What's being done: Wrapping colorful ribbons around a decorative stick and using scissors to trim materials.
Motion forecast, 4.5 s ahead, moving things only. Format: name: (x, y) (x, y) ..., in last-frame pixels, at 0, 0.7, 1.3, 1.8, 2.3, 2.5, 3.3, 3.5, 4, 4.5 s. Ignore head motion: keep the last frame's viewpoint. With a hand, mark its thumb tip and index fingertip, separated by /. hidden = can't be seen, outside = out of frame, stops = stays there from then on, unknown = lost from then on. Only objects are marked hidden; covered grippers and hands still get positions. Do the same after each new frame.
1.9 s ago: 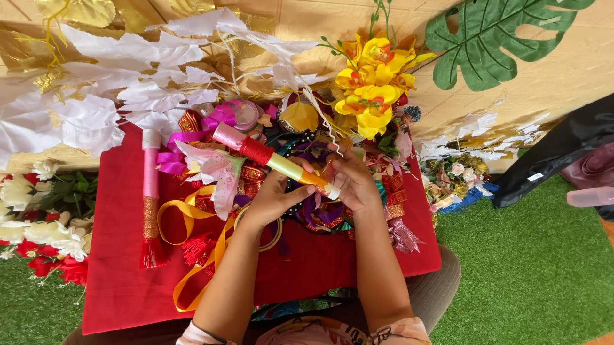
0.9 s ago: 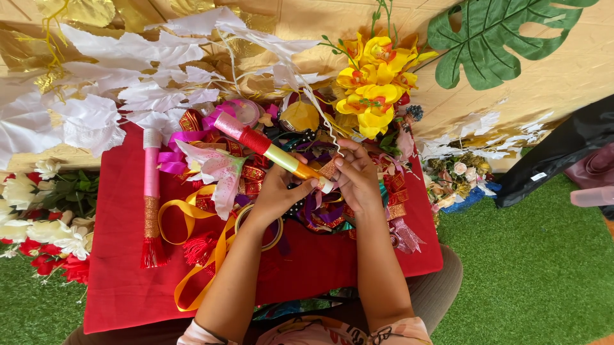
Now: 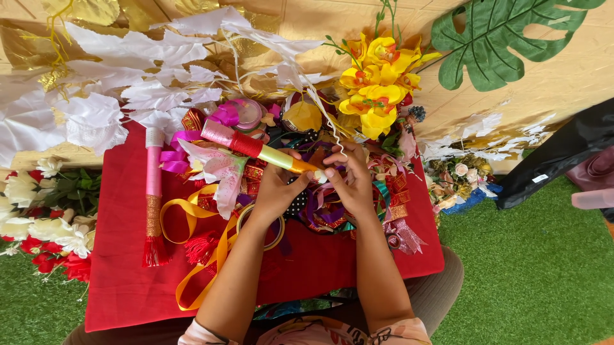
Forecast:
stick wrapped in pink, red, yellow and orange ribbon: (266, 153) (266, 153) (270, 156) (268, 161) (268, 161) (268, 164) (266, 167) (267, 167) (265, 165) (252, 163)
left hand: (312, 174)/(300, 158) (312, 173)/(303, 157) (315, 176)/(305, 159) (314, 176)/(302, 162) (315, 178)/(302, 163) (319, 180)/(304, 166) (321, 182)/(306, 169) (319, 180)/(305, 169) (317, 179)/(302, 168) (306, 175)/(290, 163)
right hand: (328, 166)/(327, 159) (320, 170)/(325, 168) (324, 169)/(327, 169) (320, 170)/(323, 163) (318, 172)/(318, 152) (318, 172)/(315, 158) (321, 170)/(321, 183) (322, 168)/(320, 181) (322, 165)/(319, 183) (348, 152)/(319, 173)

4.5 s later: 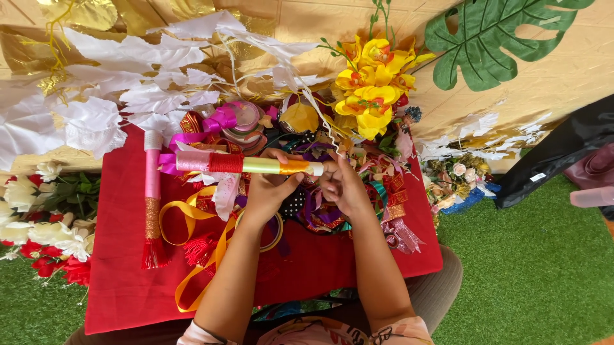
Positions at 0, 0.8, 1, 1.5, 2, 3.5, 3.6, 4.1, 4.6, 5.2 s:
stick wrapped in pink, red, yellow and orange ribbon: (249, 165) (269, 165) (269, 164) (266, 159) (262, 157) (244, 147) (244, 148) (254, 133) stops
short piece of red and gold trim: hidden (327, 160) (328, 158) (330, 161) (316, 174) (295, 165) (295, 166) (302, 164) stops
left hand: (304, 176)/(287, 165) (317, 188)/(306, 171) (318, 187)/(307, 169) (314, 179)/(304, 162) (310, 175)/(299, 160) (292, 155)/(280, 150) (292, 154)/(281, 149) (292, 159)/(282, 144) (293, 160)/(285, 140) (294, 157)/(277, 142)
right hand: (345, 153)/(317, 174) (321, 166)/(324, 170) (325, 167)/(328, 169) (322, 167)/(328, 171) (321, 168)/(318, 165) (306, 175)/(300, 165) (306, 174)/(299, 163) (309, 175)/(312, 161) (307, 172)/(309, 158) (302, 175)/(305, 157)

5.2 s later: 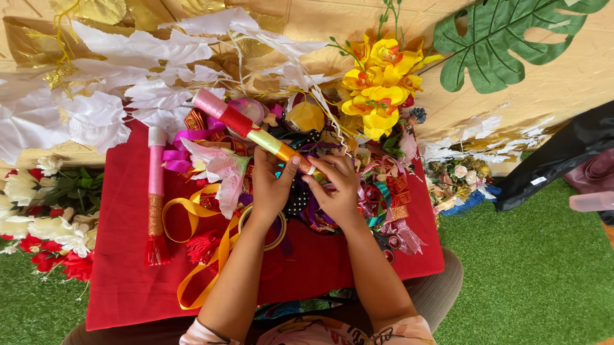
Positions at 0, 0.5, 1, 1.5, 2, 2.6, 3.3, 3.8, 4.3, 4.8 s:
stick wrapped in pink, red, yellow and orange ribbon: (255, 134) (257, 131) (255, 134) (263, 137) (269, 138) (272, 139) (274, 137) (261, 132) (270, 127) (270, 130)
left hand: (297, 157)/(280, 141) (298, 158)/(278, 147) (294, 157)/(279, 149) (299, 160)/(286, 142) (301, 164)/(290, 144) (302, 164)/(291, 147) (301, 164)/(288, 145) (294, 156)/(274, 145) (309, 165)/(282, 134) (304, 167)/(282, 135)
right hand: (306, 175)/(309, 157) (301, 178)/(306, 159) (309, 177)/(310, 163) (315, 168)/(312, 164) (316, 167)/(313, 170) (320, 164)/(314, 166) (315, 165)/(310, 166) (299, 175)/(304, 161) (305, 174)/(311, 160) (305, 173)/(312, 159)

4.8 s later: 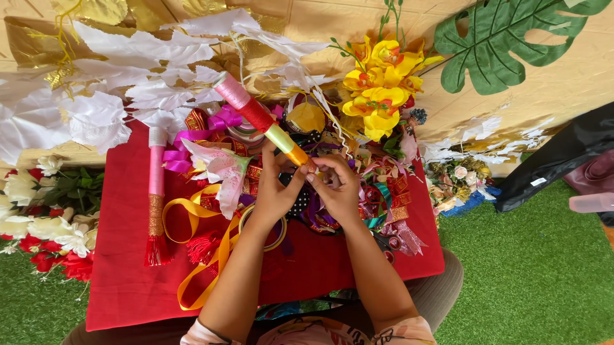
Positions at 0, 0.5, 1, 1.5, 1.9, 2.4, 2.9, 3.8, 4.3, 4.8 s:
stick wrapped in pink, red, yellow and orange ribbon: (272, 130) (265, 131) (271, 125) (274, 126) (275, 129) (279, 136) (277, 137) (279, 139) (276, 142) (271, 141)
left hand: (306, 167)/(284, 135) (309, 168)/(286, 135) (310, 166)/(280, 139) (307, 167)/(278, 139) (304, 169)/(279, 139) (300, 172)/(285, 141) (305, 172)/(291, 136) (306, 179)/(294, 140) (308, 177)/(295, 144) (296, 159)/(286, 144)
right hand: (307, 173)/(314, 159) (308, 174)/(313, 160) (306, 174)/(308, 161) (307, 175)/(304, 164) (311, 170)/(307, 159) (316, 169)/(310, 159) (318, 164)/(317, 154) (318, 164)/(313, 162) (320, 164)/(318, 163) (326, 163)/(321, 162)

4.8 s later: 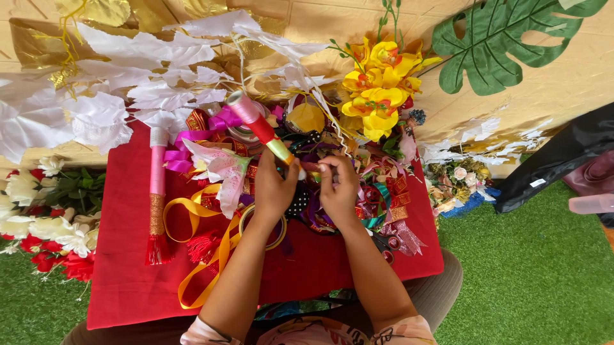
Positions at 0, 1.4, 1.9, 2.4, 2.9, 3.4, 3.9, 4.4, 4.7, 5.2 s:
stick wrapped in pink, red, yellow and orange ribbon: (271, 141) (251, 148) (254, 147) (258, 148) (253, 140) (262, 148) (256, 149) (252, 150) (252, 148) (248, 153)
short piece of red and gold trim: (310, 167) (312, 154) (308, 159) (311, 165) (292, 173) (311, 169) (306, 169) (305, 168) (326, 157) (333, 160)
left hand: (296, 159)/(286, 144) (288, 152)/(284, 138) (293, 157)/(286, 142) (304, 166)/(291, 144) (304, 168)/(286, 154) (303, 177)/(297, 150) (301, 159)/(289, 148) (300, 160)/(287, 148) (298, 159)/(285, 146) (292, 155)/(280, 143)
right hand: (325, 163)/(321, 162) (309, 181)/(306, 183) (307, 188)/(306, 190) (332, 185)/(319, 185) (311, 181)/(319, 156) (324, 165)/(322, 153) (314, 176)/(323, 148) (315, 171)/(326, 142) (323, 165)/(335, 140) (341, 163)/(351, 148)

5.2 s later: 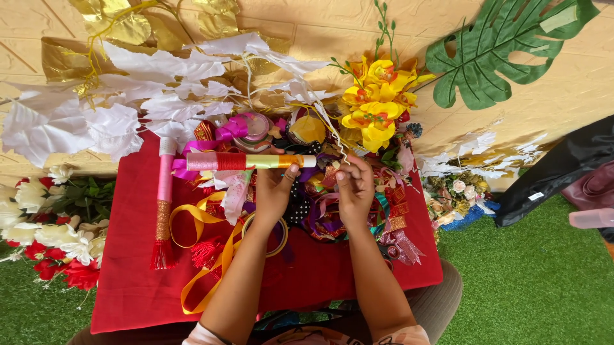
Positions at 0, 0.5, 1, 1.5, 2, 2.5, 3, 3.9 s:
stick wrapped in pink, red, yellow and orange ribbon: (251, 162) (270, 168) (276, 176) (275, 179) (277, 181) stops
short piece of red and gold trim: (333, 170) (317, 178) stops
left hand: (293, 164)/(282, 153) (310, 171)/(303, 156) (306, 177)/(308, 164) (310, 177)/(309, 164) (314, 176)/(312, 165) stops
right hand: (341, 172)/(350, 158) (324, 177)/(332, 173) (327, 172)/(328, 168) (324, 172)/(326, 167) (325, 172)/(327, 169) stops

